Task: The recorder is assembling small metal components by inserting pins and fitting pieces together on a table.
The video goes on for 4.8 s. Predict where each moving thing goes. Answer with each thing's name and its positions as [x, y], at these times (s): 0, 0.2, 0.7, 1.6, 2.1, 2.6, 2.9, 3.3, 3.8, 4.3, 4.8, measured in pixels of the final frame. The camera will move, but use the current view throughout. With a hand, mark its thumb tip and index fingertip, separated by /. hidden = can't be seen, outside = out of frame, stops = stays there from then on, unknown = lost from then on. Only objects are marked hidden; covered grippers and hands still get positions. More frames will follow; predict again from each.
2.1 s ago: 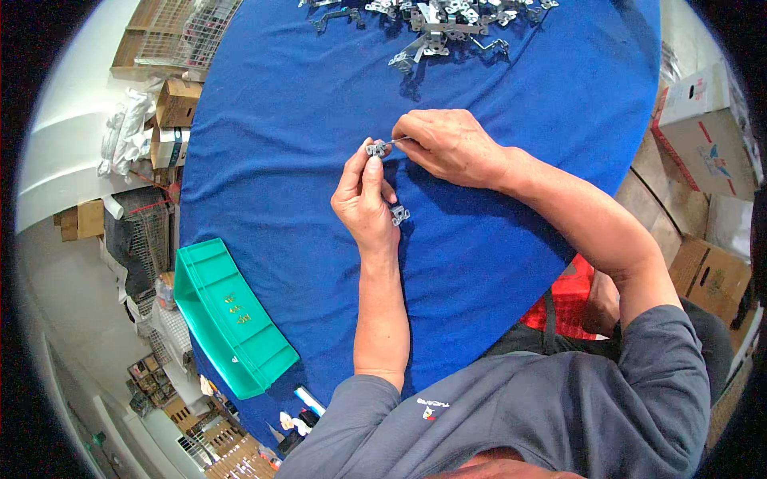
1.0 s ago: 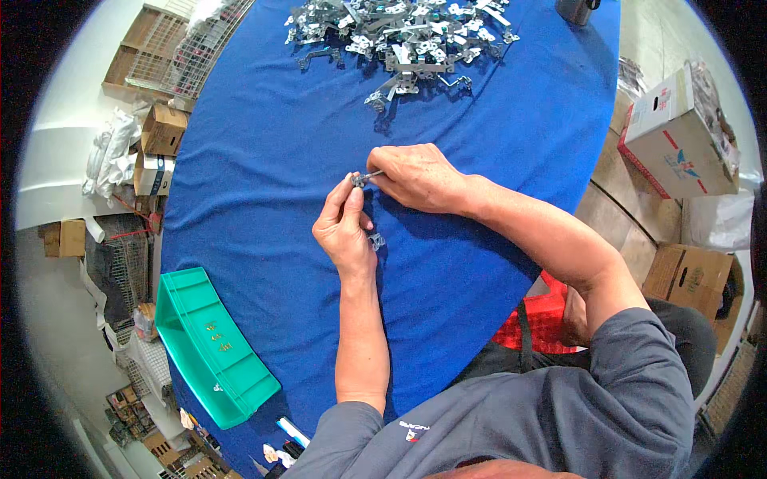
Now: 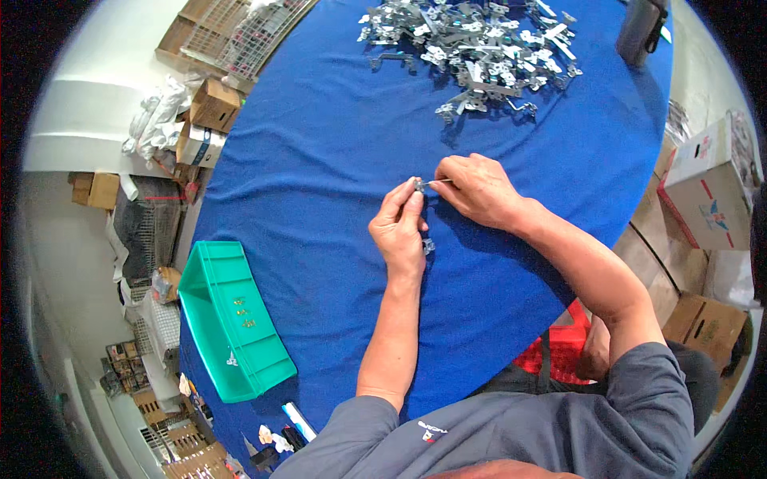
right hand: [435, 185]/[450, 183] [436, 186]/[447, 181] [439, 184]/[445, 175] [434, 183]/[440, 175] [433, 184]/[438, 173] [432, 186]/[441, 177] stops

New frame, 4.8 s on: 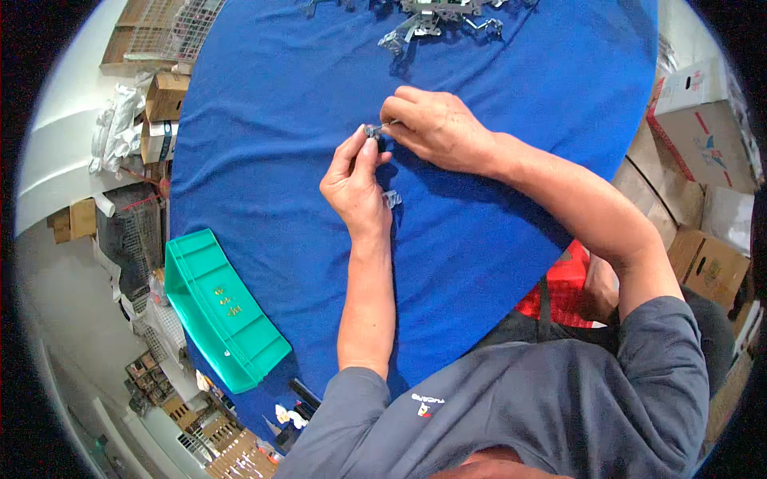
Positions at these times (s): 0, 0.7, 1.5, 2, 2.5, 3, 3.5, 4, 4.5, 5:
right hand: [391, 125]/[394, 117] [386, 130]/[395, 118] [383, 130]/[394, 116] [387, 135]/[396, 119] [384, 135]/[392, 120] [383, 133]/[394, 116] [385, 133]/[400, 120] [381, 132]/[397, 122] [385, 135]/[400, 127] [394, 140]/[395, 135]

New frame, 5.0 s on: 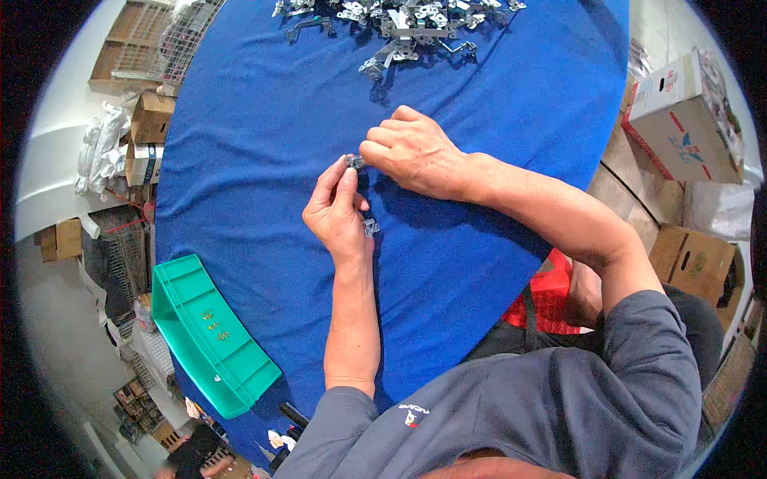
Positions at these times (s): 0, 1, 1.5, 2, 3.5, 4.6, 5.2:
silver metal hinge bracket: [354, 162] [360, 161] [385, 163] [372, 147] [356, 160] [315, 154] [335, 161]
thin metal pin tool: [367, 155] [369, 154] [395, 141] [384, 135] [372, 147] [374, 176] [351, 152]
left hand: [350, 169]/[341, 156] [350, 173]/[349, 155] [373, 167]/[379, 150] [369, 163]/[369, 141] [349, 176]/[347, 157] [311, 165]/[305, 150] [331, 176]/[326, 157]
right hand: [376, 166]/[377, 161] [378, 160]/[388, 149] [394, 145]/[403, 139] [395, 136]/[402, 130] [366, 154]/[376, 142] [392, 155]/[382, 137] [368, 151]/[369, 141]

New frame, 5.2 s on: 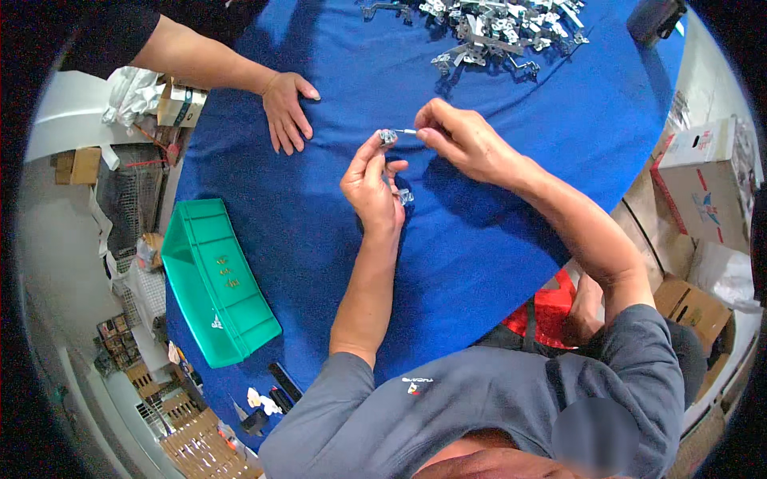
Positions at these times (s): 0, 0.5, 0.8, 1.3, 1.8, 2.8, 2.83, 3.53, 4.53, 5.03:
silver metal hinge bracket: [387, 138] [407, 150] [402, 146] [400, 144] [405, 150] [399, 139] stops
thin metal pin tool: [409, 132] [424, 142] [417, 141] [414, 143] [416, 147] [419, 132] [419, 133] [413, 138] stops
left hand: [380, 150]/[380, 131] [396, 157]/[396, 139] [393, 157]/[396, 139] [390, 158]/[398, 139] [394, 162]/[400, 145] [386, 152]/[392, 136] stops
right hand: [424, 135]/[426, 127] [423, 147]/[425, 140] [417, 146]/[419, 139] [412, 149]/[421, 142] [414, 155]/[426, 149] [414, 139]/[421, 132] [414, 139]/[420, 132] [410, 145]/[420, 138] stops

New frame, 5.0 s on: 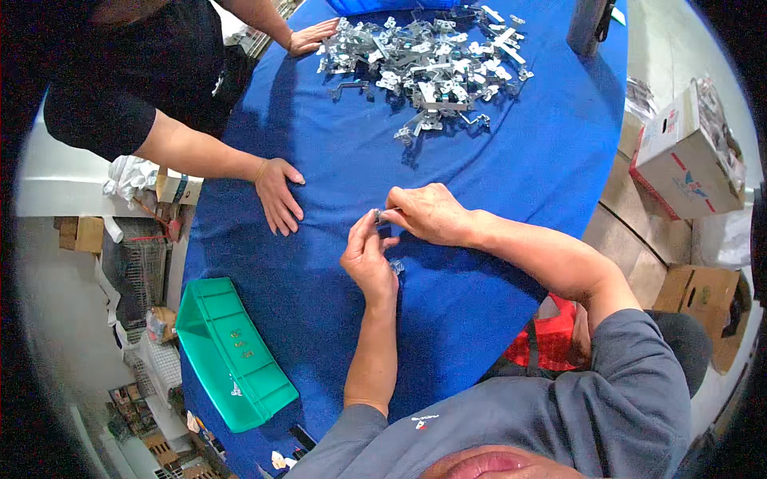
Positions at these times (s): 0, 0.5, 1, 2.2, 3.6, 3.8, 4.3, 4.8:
silver metal hinge bracket: [379, 217] [378, 217] [396, 263] [394, 258] [368, 216] [367, 216] [367, 215] [371, 205]
thin metal pin tool: [391, 211] [390, 210] hidden hidden [353, 178] stops
right hand: [385, 217]/[397, 208] [387, 218]/[394, 207] [388, 212]/[390, 201] [396, 175]/[395, 177] [395, 182]/[396, 177] stops

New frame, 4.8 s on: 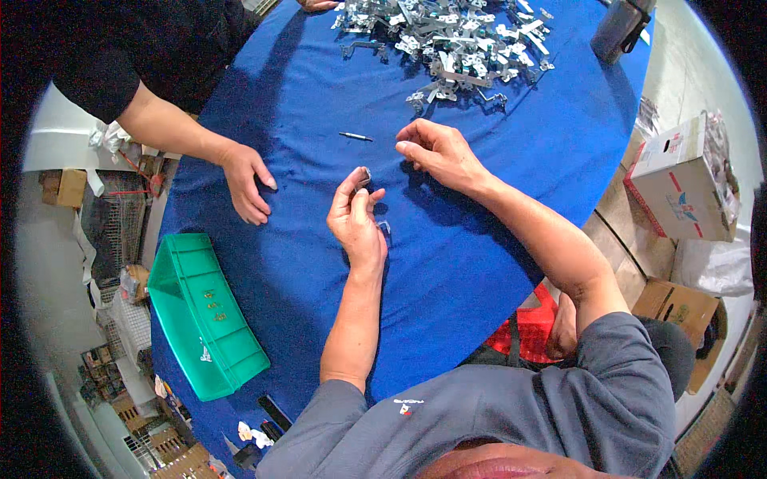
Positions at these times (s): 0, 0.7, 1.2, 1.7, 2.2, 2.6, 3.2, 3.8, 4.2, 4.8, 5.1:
silver metal hinge bracket: [371, 166] [379, 151] [399, 135] [385, 130] [375, 173] [396, 212] [406, 217] [386, 212] [350, 238] [355, 238] [357, 238]
thin metal pin tool: [356, 137] [362, 125] [397, 85] [387, 117] [391, 114] [395, 111] [396, 116] [376, 135] [339, 170] [343, 179] [345, 179]
right hand: [399, 146]/[401, 142] [380, 112]/[384, 98] [407, 80]/[414, 74] [400, 114]/[397, 98] [398, 111]/[395, 98] [402, 110]/[398, 97] [402, 111]/[400, 99] [390, 132]/[385, 120] [354, 164]/[349, 157] [355, 175]/[349, 167] [356, 176]/[350, 168]

